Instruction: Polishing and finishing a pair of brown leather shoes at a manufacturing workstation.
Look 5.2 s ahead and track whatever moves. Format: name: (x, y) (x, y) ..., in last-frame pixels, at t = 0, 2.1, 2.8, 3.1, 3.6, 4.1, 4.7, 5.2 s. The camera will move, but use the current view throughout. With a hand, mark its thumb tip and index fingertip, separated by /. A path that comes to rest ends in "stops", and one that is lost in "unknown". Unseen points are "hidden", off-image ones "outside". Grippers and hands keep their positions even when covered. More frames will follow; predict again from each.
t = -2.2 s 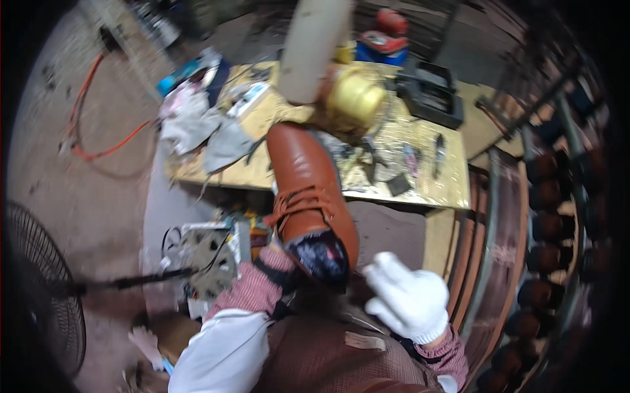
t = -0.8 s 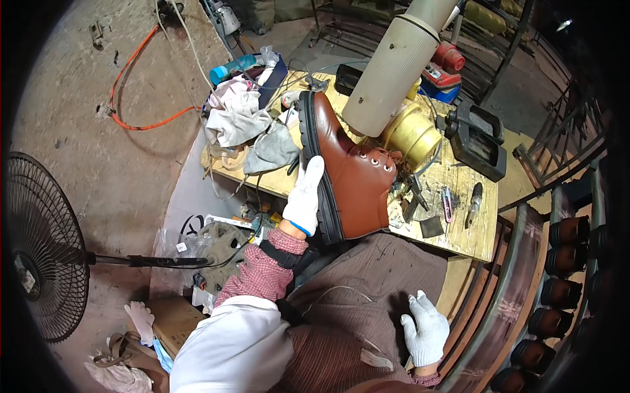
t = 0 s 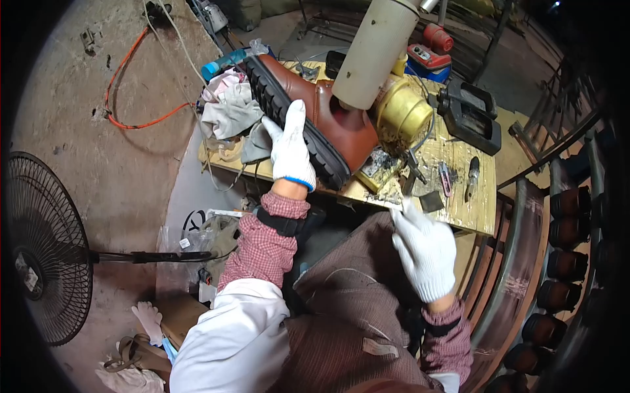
brown leather shoe: hidden hidden hidden hidden (463, 283) (332, 164) (330, 186) (337, 153)
left hand: (298, 111)/(272, 111) (437, 248)/(448, 234) (415, 229)/(424, 221) (405, 232)/(418, 223) (375, 234)/(407, 242) (300, 157)/(327, 150) (282, 178)/(317, 166) (302, 144)/(304, 126)

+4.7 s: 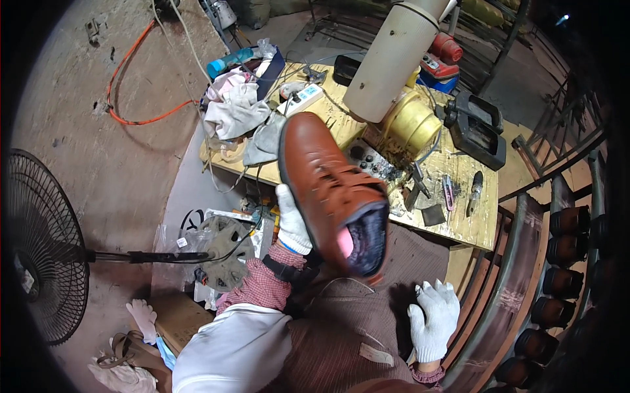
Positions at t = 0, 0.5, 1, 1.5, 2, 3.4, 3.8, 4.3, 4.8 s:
brown leather shoe: (333, 195) (342, 162) (328, 110) (311, 146) (325, 218) (365, 267) (353, 263) (465, 295) hidden
left hand: (285, 184)/(321, 174) (307, 151)/(310, 132) (309, 84)/(297, 80) (266, 126)/(278, 123) (280, 213)/(329, 202) (329, 237)/(367, 242) (333, 231)/(368, 239) (433, 246)/(458, 260) (442, 286)/(455, 278)
right hand: (410, 306)/(421, 293) (414, 308)/(422, 295) (409, 293)/(416, 279) (402, 295)/(411, 280) (401, 305)/(413, 288) (424, 205)/(427, 186) (393, 295)/(397, 257) (408, 385)/(427, 380) unknown

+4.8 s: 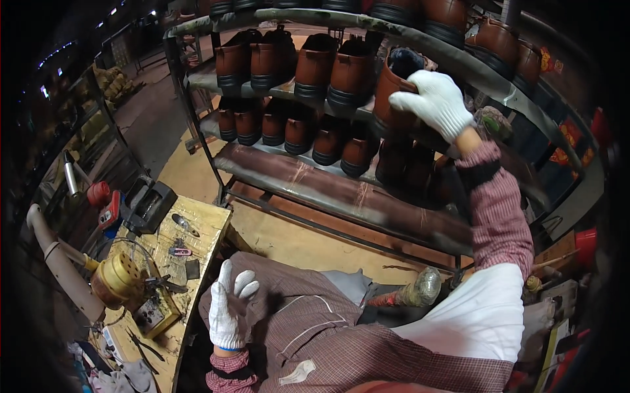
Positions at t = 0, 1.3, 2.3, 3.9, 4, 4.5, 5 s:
brown leather shoe: hidden (145, 347) (92, 338) (113, 355) (133, 355) (167, 334) (461, 164)
left hand: (208, 284)/(224, 262) (182, 358)/(178, 341) (141, 355)/(137, 353) (156, 384)/(151, 354) (171, 378)/(164, 348) (185, 365)/(192, 339) (198, 280)/(209, 254)
right hand: (397, 102)/(411, 97) (230, 322)/(207, 308) (264, 293)/(250, 287) (262, 290)/(253, 285) (267, 294)/(254, 289) (258, 330)/(233, 334) (447, 167)/(467, 156)

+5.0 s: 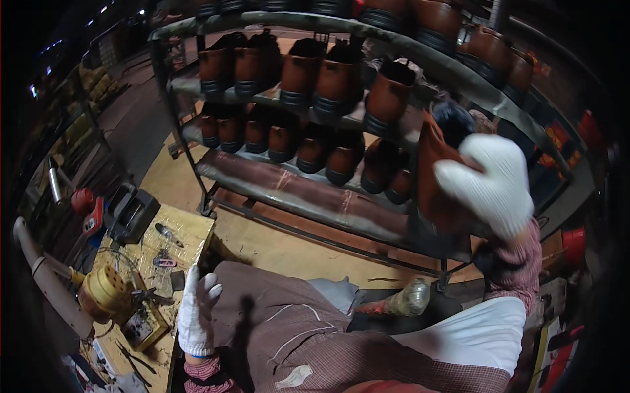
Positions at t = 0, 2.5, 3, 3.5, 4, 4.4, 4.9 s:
brown leather shoe: (519, 77) (115, 380) (84, 360) hidden (96, 371) (122, 374) (141, 352)
left hand: (184, 295)/(193, 268) outside/(142, 365) (129, 371)/(124, 365) (89, 350)/(92, 369) (118, 372)/outside outside/(144, 372) (170, 381)/(174, 360)
right hand: (438, 182)/(457, 169) (269, 205)/(258, 183) (248, 252)/(233, 254) (211, 298)/(186, 291) (177, 351)/(174, 351) (259, 300)/(253, 296) (246, 301)/(231, 297)

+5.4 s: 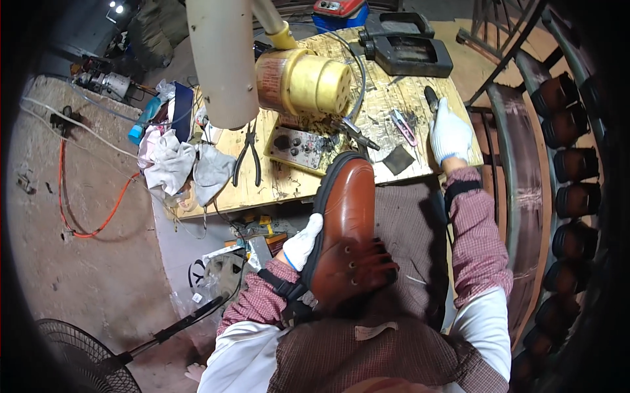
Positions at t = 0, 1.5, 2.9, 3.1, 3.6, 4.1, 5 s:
brown leather shoe: (349, 231) (355, 242) (359, 236) (363, 242) (347, 234) (323, 219) hidden
small dark brush: (434, 106) (404, 189) (402, 213) (401, 180) (409, 204) (425, 141) (425, 141)
left hand: (315, 214)/(339, 220) (320, 227)/(340, 224) (327, 225)/(350, 221) (328, 224)/(353, 221) (309, 229)/(337, 220) (271, 227)/(307, 205) (487, 339)/(524, 258)
right hand: (435, 120)/(445, 104) (398, 248)/(396, 230) (411, 229)/(411, 229) (412, 222)/(412, 222) (420, 214)/(423, 224) (439, 217)/(439, 187) unknown

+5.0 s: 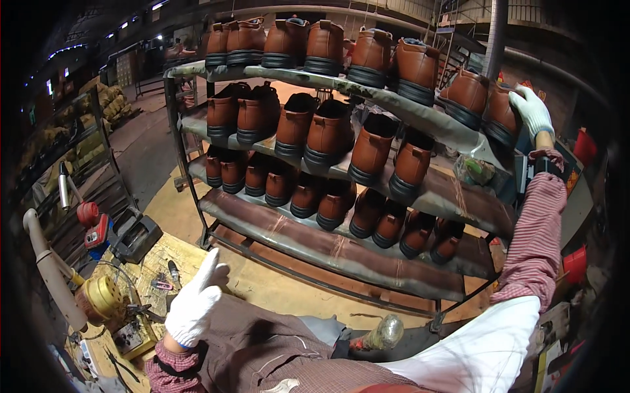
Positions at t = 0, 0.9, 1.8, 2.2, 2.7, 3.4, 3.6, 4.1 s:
brown leather shoe: (465, 98) (174, 270) (152, 380) (153, 356) (143, 363) (94, 343) (102, 347) (121, 372)
left hand: (217, 291)/(213, 253) (168, 334)/(187, 308) outside/(140, 370) (134, 387)/(141, 364) (128, 386)/(130, 371) (77, 339)/(76, 361) (80, 350)/(82, 358) (108, 388)/(109, 384)
right hand: (506, 99)/(513, 94) (232, 336)/(217, 307) (231, 330)/(223, 318) (241, 333)/(231, 322) (245, 331)/(235, 323) (224, 325)/(214, 317) (181, 329)/(163, 320) (213, 337)/(214, 332)

